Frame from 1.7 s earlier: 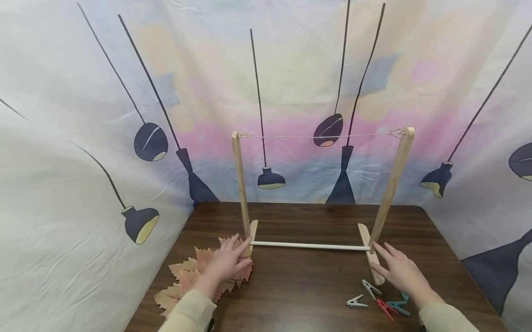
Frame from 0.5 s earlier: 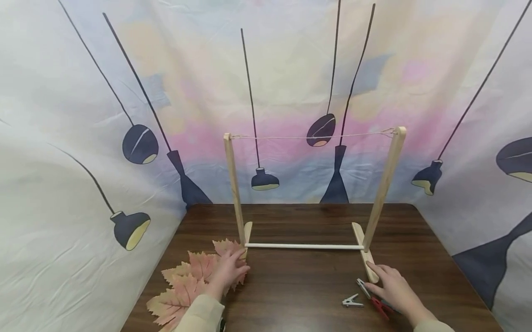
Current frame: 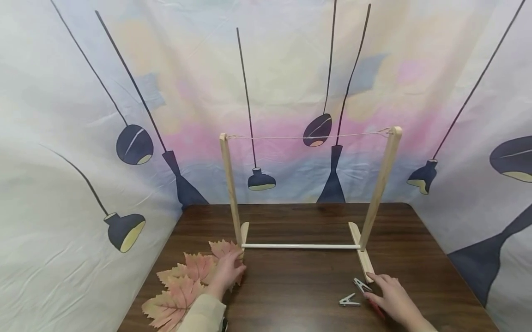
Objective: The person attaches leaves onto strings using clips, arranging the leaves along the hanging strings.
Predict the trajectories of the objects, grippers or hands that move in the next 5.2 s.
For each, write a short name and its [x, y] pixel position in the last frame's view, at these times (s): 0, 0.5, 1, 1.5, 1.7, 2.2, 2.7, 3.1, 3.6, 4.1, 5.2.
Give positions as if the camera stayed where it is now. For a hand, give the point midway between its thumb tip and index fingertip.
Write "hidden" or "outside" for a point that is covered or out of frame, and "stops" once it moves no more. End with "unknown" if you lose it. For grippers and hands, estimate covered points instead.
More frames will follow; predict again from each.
orange-red maple leaf: [223, 253] [223, 253] [223, 253] [235, 250] [234, 250] [231, 254] [231, 252] [232, 254] [236, 276] [248, 286] [271, 273]
white clothes clip: [348, 301] [348, 301] [348, 301] [348, 301] [348, 301] [348, 301] [348, 301] [347, 301] [346, 302] [351, 283] [355, 250]
left hand: [237, 261] [237, 264] [238, 266] [238, 269] [237, 267] [238, 265] [236, 263] [235, 259] [232, 256] [231, 248] [236, 225]
right hand: [361, 286] [363, 293] [364, 298] [361, 301] [360, 301] [355, 300] [350, 303] [347, 303] [347, 306] [350, 287] [350, 247]

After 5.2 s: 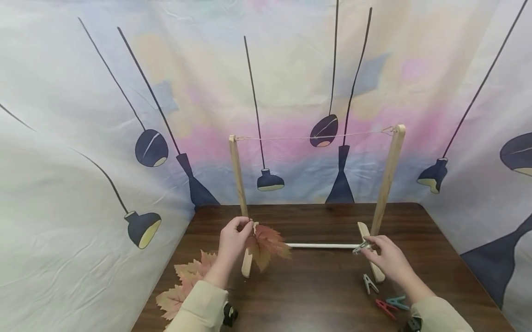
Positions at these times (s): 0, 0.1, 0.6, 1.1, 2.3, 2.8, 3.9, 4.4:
orange-red maple leaf: [267, 244] [269, 243] [271, 238] [271, 230] [269, 215] [274, 214] [274, 204] [275, 202]
white clothes clip: [362, 247] [361, 244] [357, 220] [356, 206] [356, 180] [344, 169] [315, 143] [304, 139]
left hand: [245, 223] [246, 220] [256, 215] [254, 207] [251, 186] [256, 184] [256, 175] [259, 170]
right hand: [357, 245] [356, 241] [352, 216] [352, 201] [351, 170] [339, 157] [307, 133] [295, 129]

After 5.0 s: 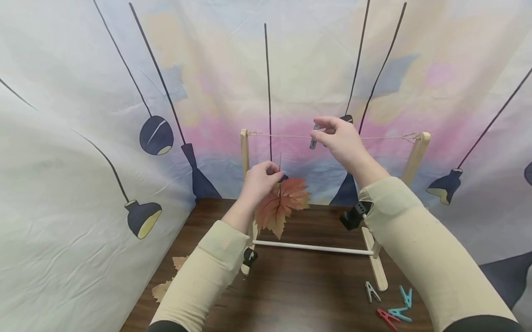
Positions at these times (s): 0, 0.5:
orange-red maple leaf: [281, 203] [281, 216]

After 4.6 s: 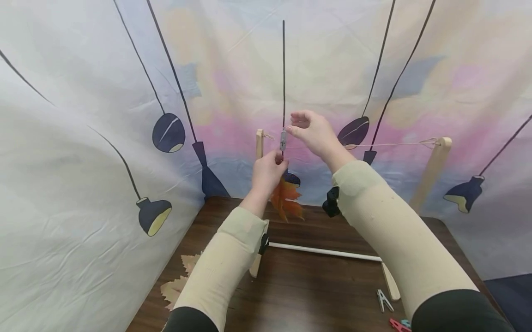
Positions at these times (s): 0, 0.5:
right hand: [281, 120] [294, 121]

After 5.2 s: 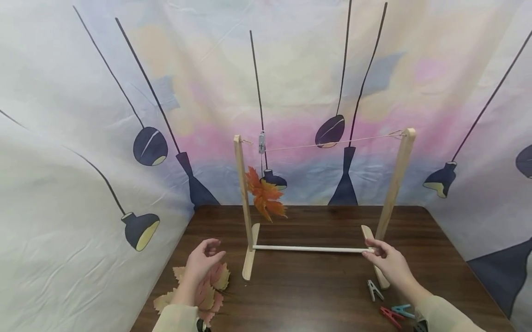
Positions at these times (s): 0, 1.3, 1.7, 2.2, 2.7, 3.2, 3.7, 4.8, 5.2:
pinkish-orange maple leaf: [218, 276] [218, 276] [218, 276] [218, 276] [211, 271] [208, 263] [206, 261] [210, 261] [210, 260]
left hand: [214, 247] [217, 283] [218, 294] [218, 297] [218, 293] [214, 280] [213, 274] [220, 273] [219, 271]
right hand: [359, 246] [364, 280] [367, 285] [368, 290] [373, 293] [373, 297] [370, 299] stops

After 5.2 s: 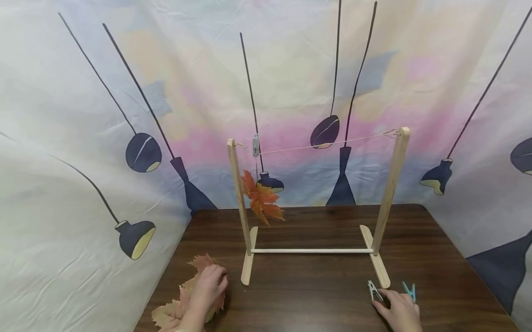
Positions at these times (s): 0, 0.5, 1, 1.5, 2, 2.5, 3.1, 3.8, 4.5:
pinkish-orange maple leaf: [205, 267] [205, 268] [207, 267] [205, 266] [205, 264] [205, 260] [206, 258] [221, 255] [235, 257]

